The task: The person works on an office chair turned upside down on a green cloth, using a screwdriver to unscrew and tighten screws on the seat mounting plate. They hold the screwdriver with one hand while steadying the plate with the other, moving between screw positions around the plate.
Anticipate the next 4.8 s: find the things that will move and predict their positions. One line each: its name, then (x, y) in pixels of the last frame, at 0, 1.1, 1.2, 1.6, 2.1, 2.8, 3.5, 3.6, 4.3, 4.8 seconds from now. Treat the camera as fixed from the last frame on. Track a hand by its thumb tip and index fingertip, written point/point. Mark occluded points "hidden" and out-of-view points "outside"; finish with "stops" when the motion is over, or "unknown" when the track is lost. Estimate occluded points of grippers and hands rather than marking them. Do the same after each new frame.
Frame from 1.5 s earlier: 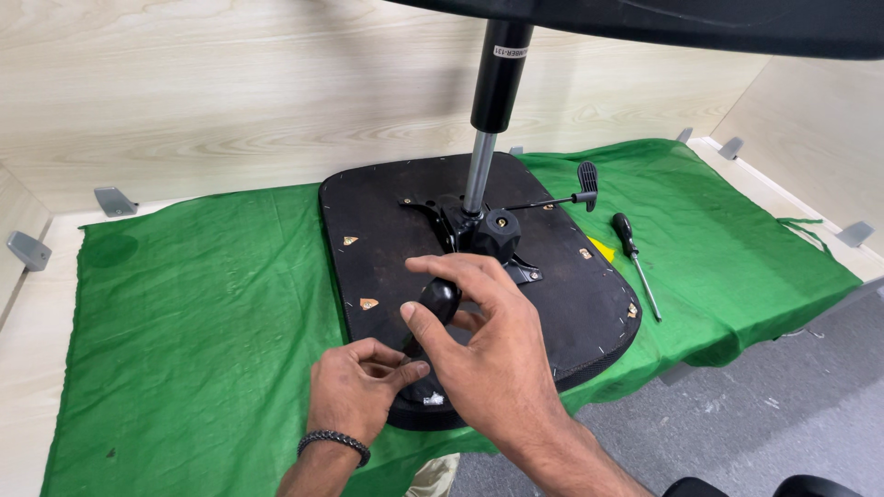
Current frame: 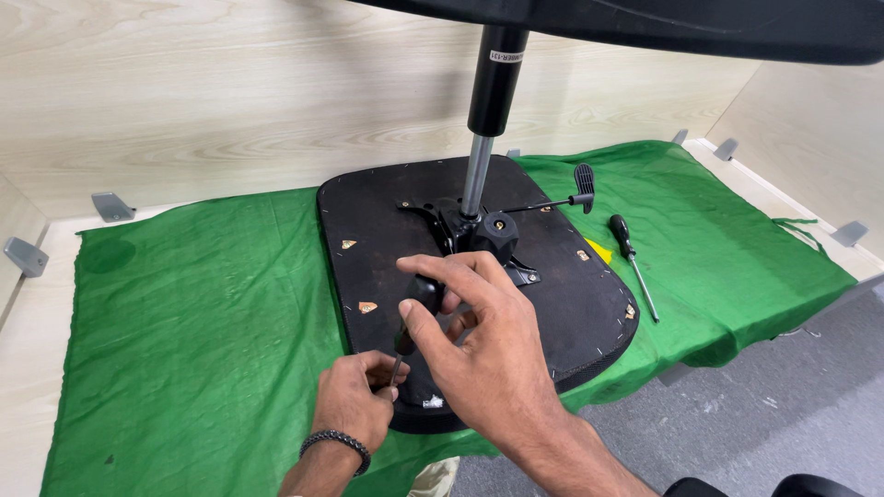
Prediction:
right hand: (411, 310)/(404, 265) (410, 317)/(420, 270) (412, 318)/(416, 262) (409, 311)/(416, 263) (411, 313)/(425, 258) (423, 323)/(418, 262) (393, 325)/(401, 269) (403, 320)/(409, 272) (404, 322)/(440, 289) (399, 313)/(423, 288)

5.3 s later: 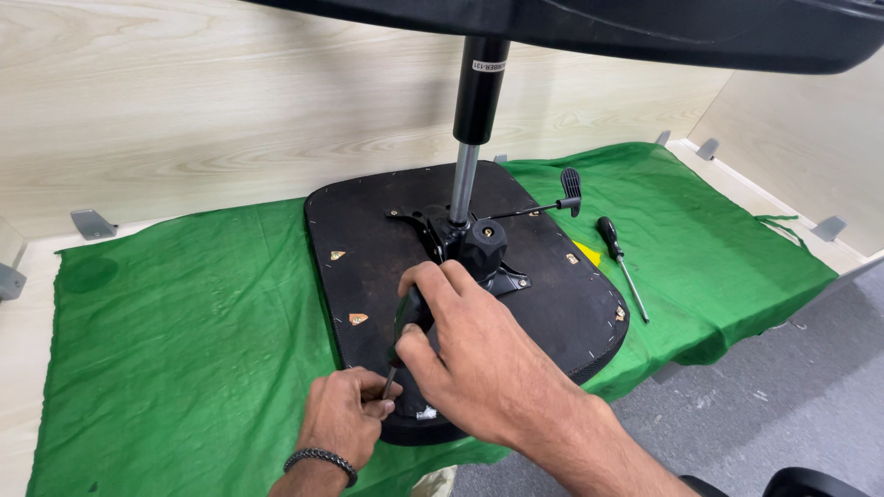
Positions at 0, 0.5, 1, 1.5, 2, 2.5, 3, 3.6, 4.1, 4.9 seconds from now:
right hand: (409, 332)/(414, 292) (407, 330)/(407, 303) (400, 335)/(414, 307) (403, 331)/(434, 309) (400, 328)/(429, 319) (407, 329)/(433, 317) (397, 312)/(428, 264) (393, 342)/(413, 302) (383, 346)/(385, 297) (397, 330)/(430, 314)

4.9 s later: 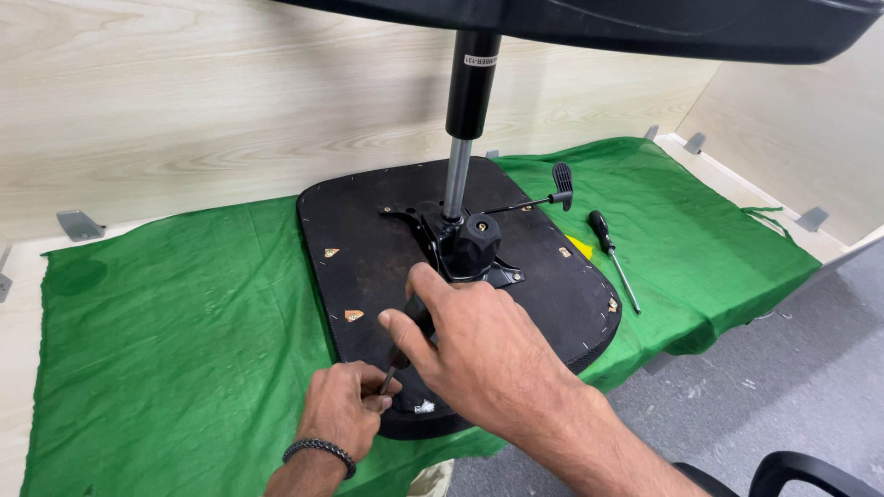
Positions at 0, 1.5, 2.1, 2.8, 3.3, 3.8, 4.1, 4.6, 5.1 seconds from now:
right hand: (395, 324)/(427, 307) (390, 318)/(428, 306) (399, 324)/(419, 291) (394, 333)/(416, 314) (407, 323)/(436, 291) (399, 320)/(426, 316) (415, 348)/(388, 316) (406, 333)/(428, 314) (400, 313)/(421, 288)

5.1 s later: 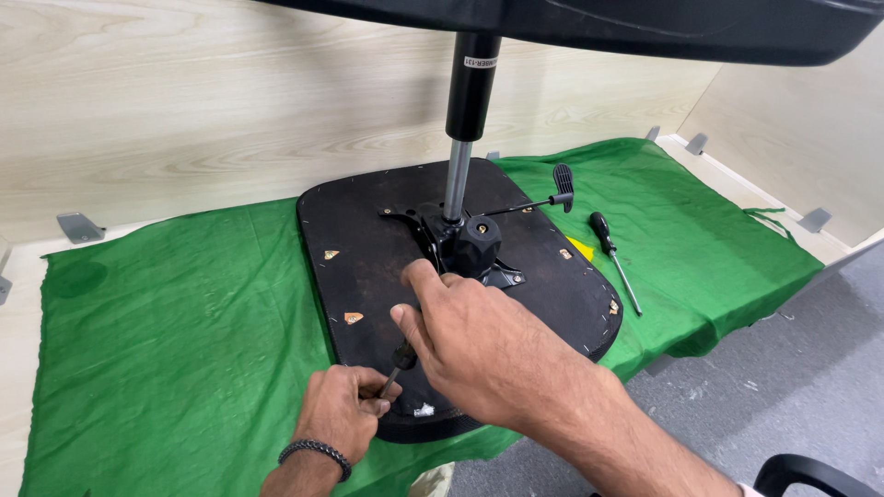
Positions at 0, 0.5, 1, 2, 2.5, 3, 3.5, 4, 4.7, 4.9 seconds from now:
black-handled screwdriver: (413, 337) (407, 332) (402, 330) (411, 331) (408, 326) (402, 318) (404, 320) (395, 327) (412, 324) (407, 317)
left hand: (382, 403)/(395, 391) (384, 402)/(394, 394) (388, 399)/(386, 384) (398, 390)/(395, 379) (400, 390)/(387, 390) (397, 369)/(390, 368) (400, 370)/(392, 367) (394, 376)/(385, 374) (406, 382)/(390, 382) (405, 381)/(384, 383)
right hand: (401, 316)/(421, 291) (422, 357)/(407, 313) (379, 335)/(408, 269) (414, 325)/(417, 284) (400, 315)/(424, 261) (398, 330)/(404, 260) (404, 328)/(417, 278) (381, 341)/(396, 311) (391, 332)/(408, 285) (395, 330)/(421, 273)

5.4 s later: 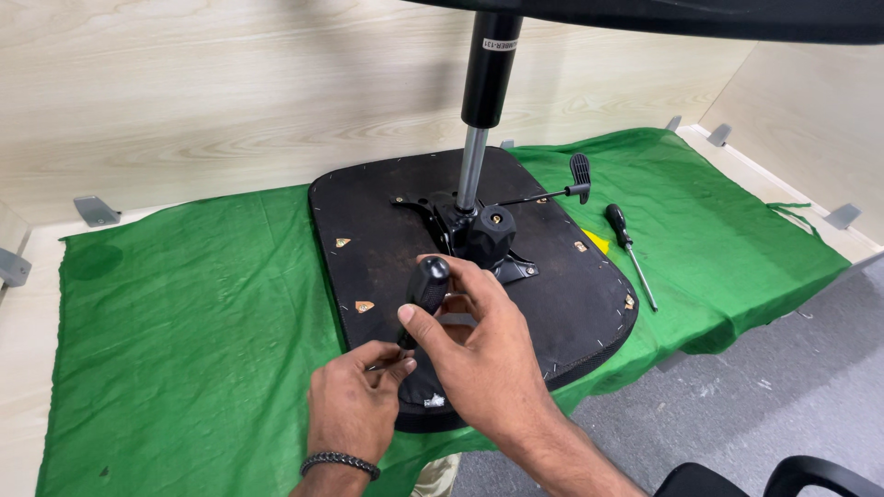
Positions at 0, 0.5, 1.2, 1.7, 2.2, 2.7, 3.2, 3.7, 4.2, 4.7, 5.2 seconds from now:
right hand: (409, 313)/(426, 265) (409, 316)/(438, 274) (400, 314)/(416, 278) (405, 314)/(420, 267) (415, 306)/(423, 263) (418, 310)/(430, 264) (410, 314)/(423, 265) (413, 307)/(423, 249) (409, 312)/(427, 253) (397, 303)/(405, 247) (416, 304)/(419, 263)

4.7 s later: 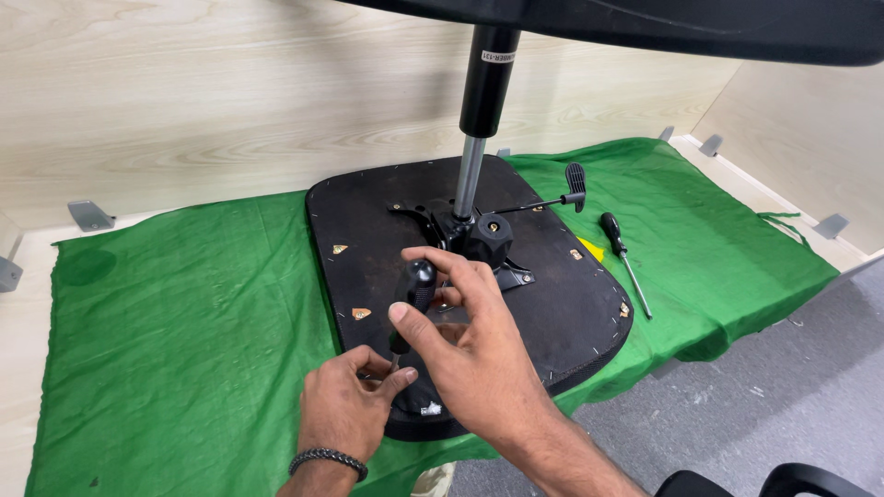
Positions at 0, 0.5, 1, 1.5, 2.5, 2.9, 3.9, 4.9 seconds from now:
right hand: (394, 308)/(402, 252) (413, 309)/(416, 268) (401, 306)/(417, 261) (415, 302)/(428, 262) (416, 302)/(427, 246) (404, 311)/(417, 264) (414, 300)/(433, 248) (397, 299)/(405, 237)

